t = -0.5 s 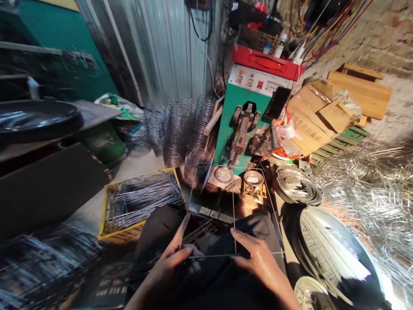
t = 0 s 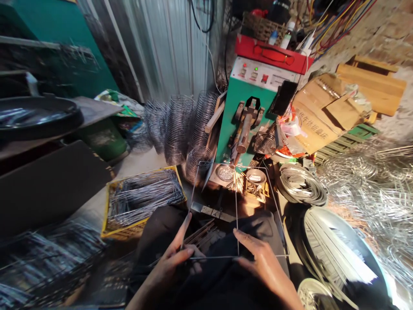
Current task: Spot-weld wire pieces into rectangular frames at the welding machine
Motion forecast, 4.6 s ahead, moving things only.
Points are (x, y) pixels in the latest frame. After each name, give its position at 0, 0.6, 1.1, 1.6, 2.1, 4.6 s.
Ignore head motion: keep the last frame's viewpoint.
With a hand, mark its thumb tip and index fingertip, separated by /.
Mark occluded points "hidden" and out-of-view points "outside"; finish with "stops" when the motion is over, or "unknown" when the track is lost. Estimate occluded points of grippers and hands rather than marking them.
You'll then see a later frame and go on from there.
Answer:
rectangular wire frame with crossbar: (234, 211) (232, 168) (233, 149) (230, 145) (230, 145) hidden
left hand: (196, 245)/(187, 219) (206, 191)/(205, 176) (211, 165)/(204, 153) (208, 162)/(204, 151) (208, 162)/(204, 151) (237, 189)/(233, 193)
right hand: (239, 258)/(233, 230) (234, 194)/(237, 180) (231, 158)/(235, 162) (230, 153)/(237, 157) (232, 154)/(236, 159) (329, 247)/(324, 250)

